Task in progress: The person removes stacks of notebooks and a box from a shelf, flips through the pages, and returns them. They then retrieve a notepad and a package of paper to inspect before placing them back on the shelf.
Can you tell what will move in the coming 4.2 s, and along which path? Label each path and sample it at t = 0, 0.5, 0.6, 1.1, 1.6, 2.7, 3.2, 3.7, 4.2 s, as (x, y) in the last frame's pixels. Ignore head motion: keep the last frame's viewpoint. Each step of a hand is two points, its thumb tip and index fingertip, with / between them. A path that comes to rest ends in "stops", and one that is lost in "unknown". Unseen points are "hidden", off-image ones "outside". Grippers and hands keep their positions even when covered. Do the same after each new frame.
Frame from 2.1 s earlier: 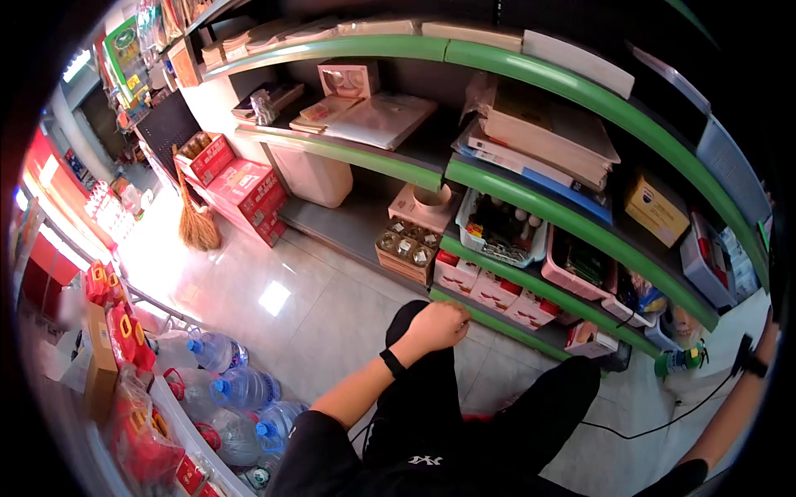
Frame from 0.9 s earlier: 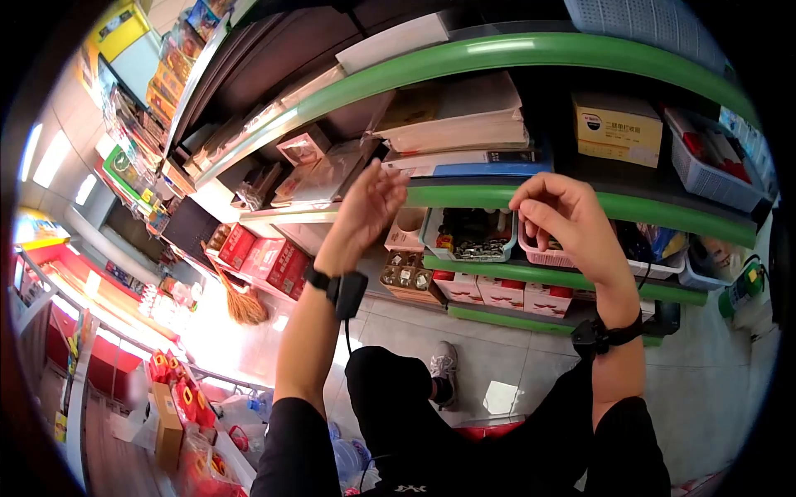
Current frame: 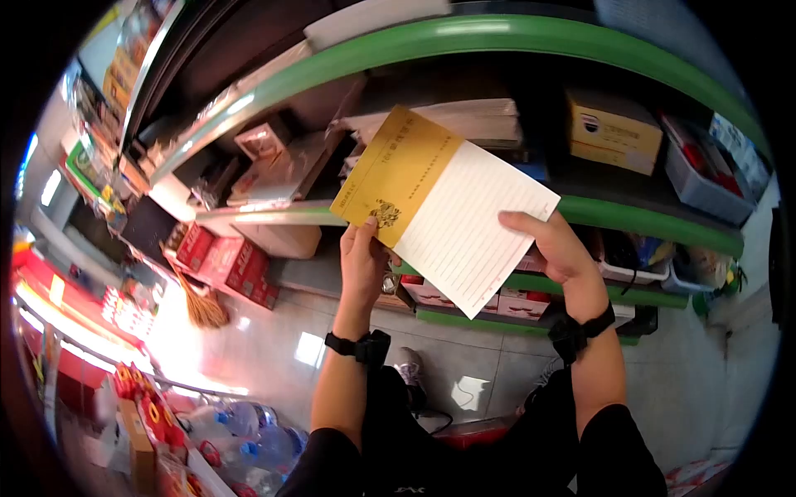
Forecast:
yellow and white lined notepad: (444, 209) (387, 240) (382, 245) (380, 238) (422, 207) (443, 199) (443, 200) (440, 204) (372, 301)
plastic-wrapped packs of white paper: (290, 170) (290, 170) (290, 170) (290, 170) (290, 170) (299, 166) (299, 152) (280, 152) (271, 289)
left hand: (371, 220)/(385, 215) (334, 244)/(347, 233) (332, 246)/(345, 235) (303, 247)/(322, 238) (282, 210)/(281, 194) (283, 194)/(280, 186) (270, 170)/(266, 158) (244, 176)/(240, 167) (224, 312)/(229, 309)
right hand: (502, 217)/(493, 200) (438, 272)/(438, 255) (429, 275)/(430, 259) (430, 272)/(428, 242) (493, 247)/(478, 222) (507, 233)/(493, 223) (505, 232)/(493, 218) (501, 238)/(489, 223) (415, 328)/(400, 308)

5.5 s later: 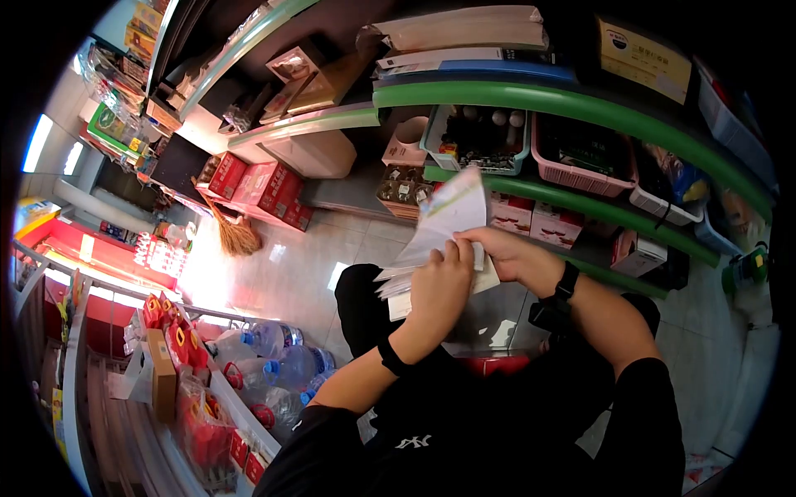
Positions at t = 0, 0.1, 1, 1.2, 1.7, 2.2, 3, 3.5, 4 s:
plastic-wrapped packs of white paper: (438, 231) (436, 246) (450, 213) (444, 208) (445, 249) (456, 262) (448, 261) (482, 207) (467, 160)
left hand: (458, 270)/(455, 245) (468, 285)/(460, 254) (422, 226)/(430, 212) (417, 219)/(426, 205) (377, 201)/(387, 191) (382, 200)/(387, 220) (366, 199)/(408, 182) (454, 227)/(458, 220) (439, 160)/(445, 152)
right hand: (455, 231)/(446, 244) (456, 244)/(447, 252) (478, 231)/(482, 206) (474, 223)/(480, 203) (470, 231)/(466, 243) (474, 242)/(470, 234) (473, 239)/(466, 235) (508, 192)/(502, 190) (505, 170)/(502, 162)

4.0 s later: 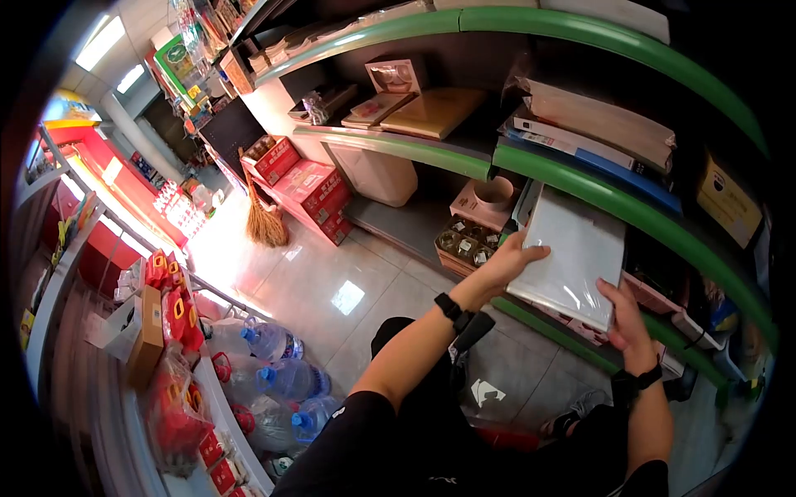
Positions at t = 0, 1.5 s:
plastic-wrapped packs of white paper: (570, 255) (515, 312)
left hand: (550, 249)/(550, 239) (488, 295)/(485, 272)
right hand: (603, 279)/(597, 266) (538, 362)/(539, 331)

